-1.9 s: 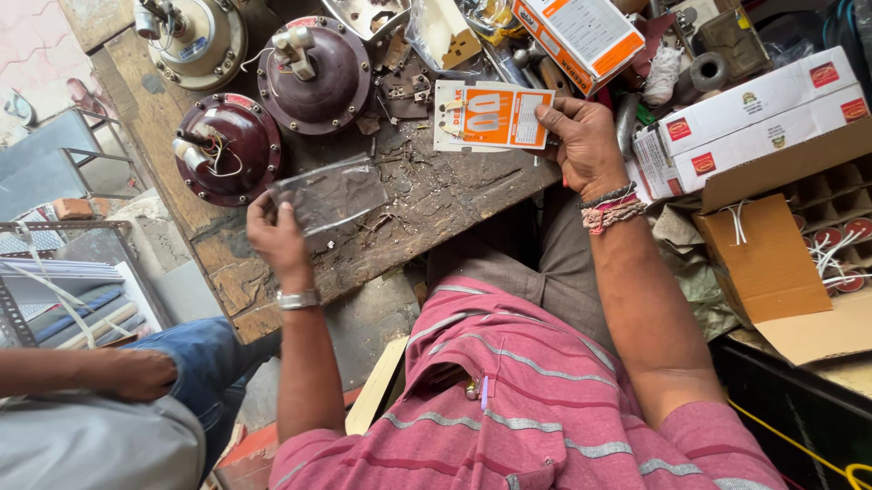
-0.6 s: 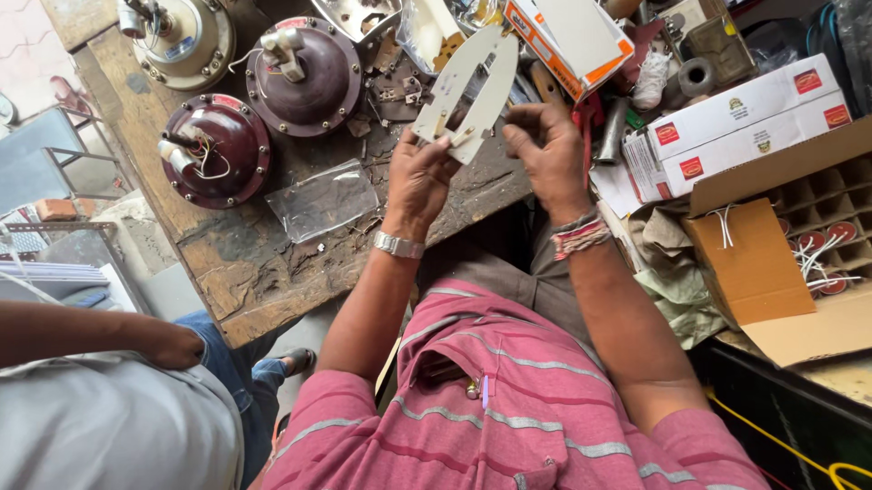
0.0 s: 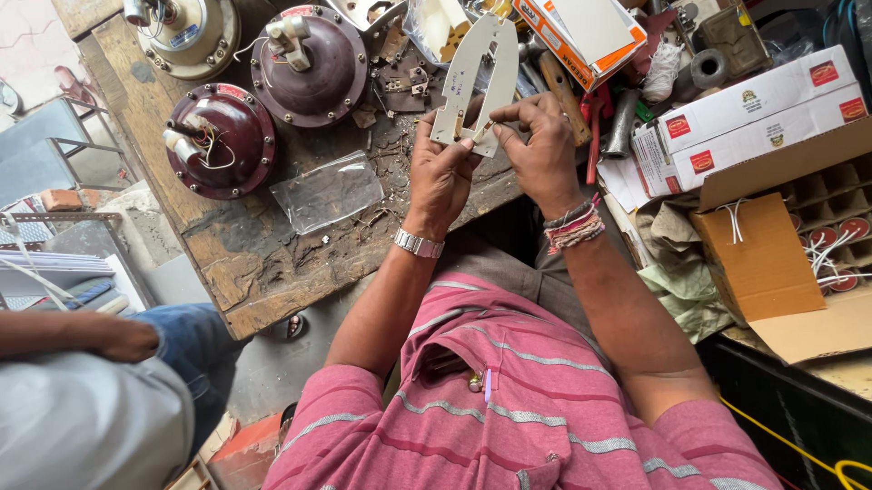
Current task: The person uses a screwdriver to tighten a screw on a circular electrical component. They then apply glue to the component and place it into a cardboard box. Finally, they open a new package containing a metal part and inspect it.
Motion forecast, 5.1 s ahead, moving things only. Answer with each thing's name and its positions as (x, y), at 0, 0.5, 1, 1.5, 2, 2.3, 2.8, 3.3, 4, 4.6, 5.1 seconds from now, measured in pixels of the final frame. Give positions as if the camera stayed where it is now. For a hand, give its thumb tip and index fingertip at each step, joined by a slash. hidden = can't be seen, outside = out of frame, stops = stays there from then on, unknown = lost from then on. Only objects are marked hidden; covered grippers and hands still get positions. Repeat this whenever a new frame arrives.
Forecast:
white iron-shaped mica heating element: (477, 84) (480, 80) (485, 82) (492, 75) (489, 70) (479, 73) (460, 76) (465, 72) (457, 73) (471, 86) (468, 86)
left hand: (469, 140)/(451, 107) (470, 143)/(451, 104) (472, 141)/(452, 96) (474, 143)/(456, 102) (468, 138)/(451, 93) (463, 130)/(439, 85) (462, 133)/(432, 85) (463, 123)/(461, 112) (459, 131)/(460, 121) (475, 147)/(472, 131) (470, 148)/(471, 137)
right hand: (496, 127)/(495, 114) (481, 138)/(494, 117) (480, 123)/(492, 90) (474, 130)/(457, 99) (467, 122)/(449, 108) (462, 123)/(453, 105) (470, 133)/(475, 114) (476, 129)/(475, 118) (480, 123)/(479, 117) (486, 138)/(489, 132) (483, 141)/(487, 133)

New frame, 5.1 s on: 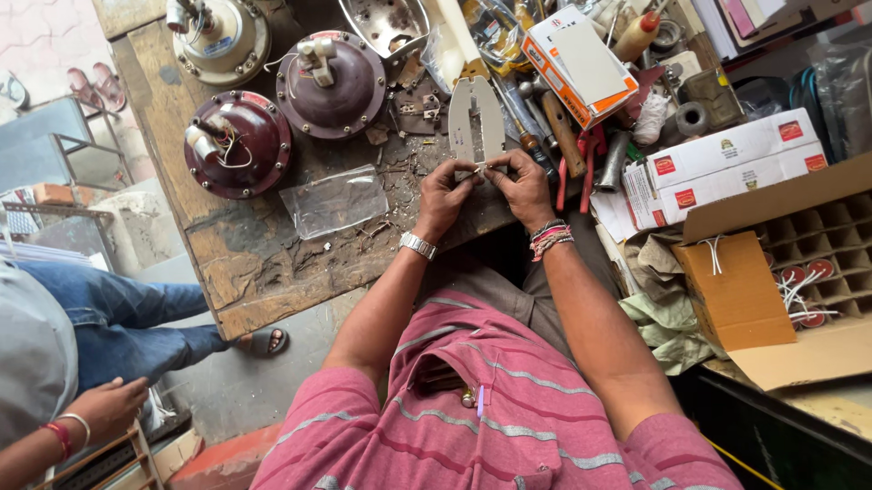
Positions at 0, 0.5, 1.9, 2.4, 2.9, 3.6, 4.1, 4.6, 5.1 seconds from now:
worn brown heating element: (417, 110) (417, 110) (419, 123) (423, 147) (425, 155) (430, 150) stops
left hand: (472, 178)/(474, 168) (448, 158)/(430, 127) (400, 112)/(386, 121) (405, 146)/(396, 153) (395, 142)/(390, 143) (439, 153)/(438, 150) (447, 160)/(449, 153) (448, 158)/(446, 151) (456, 159)/(455, 146)
right hand: (485, 172)/(489, 165) (487, 173)/(493, 166) (492, 174)/(495, 171) (494, 173)/(498, 170) (494, 172)/(497, 168) (495, 169)/(499, 165) (499, 168)/(501, 163) stops

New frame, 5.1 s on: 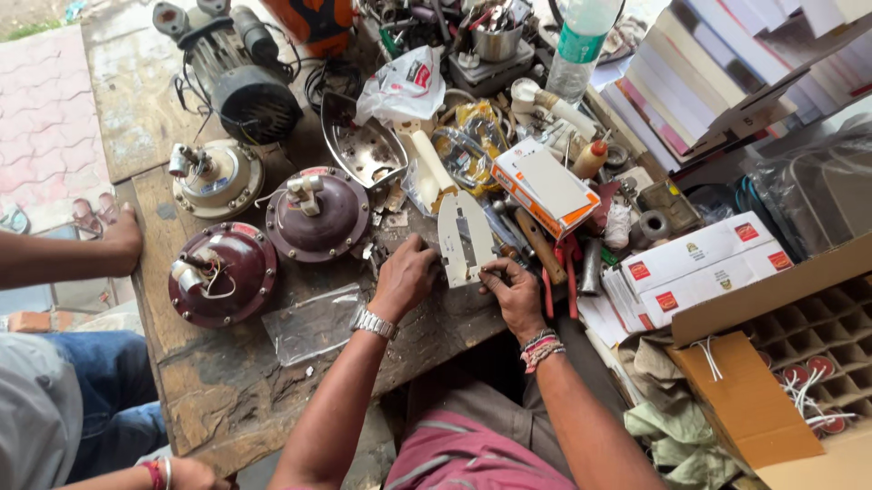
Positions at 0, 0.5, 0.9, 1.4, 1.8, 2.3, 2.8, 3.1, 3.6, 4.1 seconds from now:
left hand: (437, 269)/(436, 258) (438, 266)/(432, 255) (438, 268)/(432, 254) (437, 270)/(434, 252) (435, 267)/(434, 250) (437, 263)/(435, 250) (416, 261)/(413, 244) (370, 258)/(354, 250) (386, 242)/(375, 253) (418, 236)/(409, 239)

